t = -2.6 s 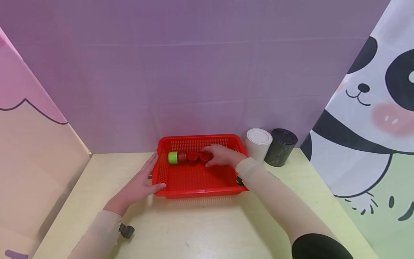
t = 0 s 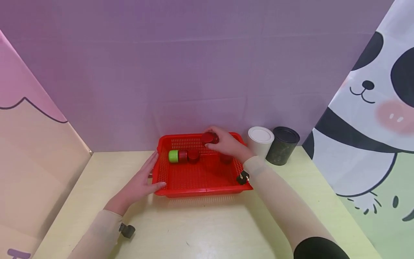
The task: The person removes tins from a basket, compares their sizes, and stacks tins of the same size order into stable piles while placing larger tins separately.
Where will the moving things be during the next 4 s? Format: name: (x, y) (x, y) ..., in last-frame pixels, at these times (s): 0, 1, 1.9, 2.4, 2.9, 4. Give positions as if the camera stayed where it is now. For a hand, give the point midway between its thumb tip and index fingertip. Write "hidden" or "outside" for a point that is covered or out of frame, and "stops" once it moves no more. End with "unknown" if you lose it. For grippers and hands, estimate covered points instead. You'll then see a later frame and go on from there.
small red round tin: (209, 138) (230, 138) (247, 142) (254, 146) (261, 149) (265, 159)
right hand: (213, 141) (233, 139) (251, 142) (260, 144) (266, 148) (270, 158)

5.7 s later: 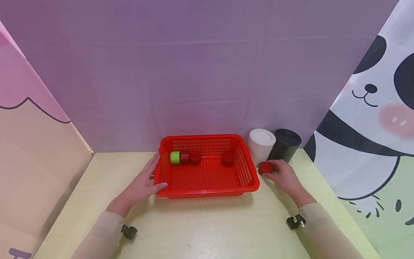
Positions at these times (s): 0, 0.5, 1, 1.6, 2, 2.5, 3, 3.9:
right hand: (270, 167) (271, 168) (271, 166) (273, 162) (271, 157) (261, 152) (250, 148) (229, 141)

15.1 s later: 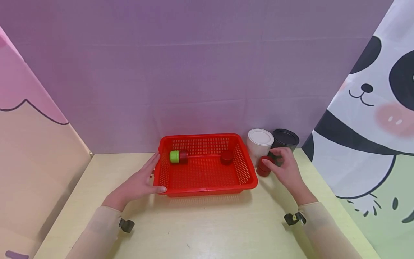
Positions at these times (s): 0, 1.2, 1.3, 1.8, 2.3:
right hand: (272, 155) (251, 148) (249, 149) (236, 146) (230, 151)

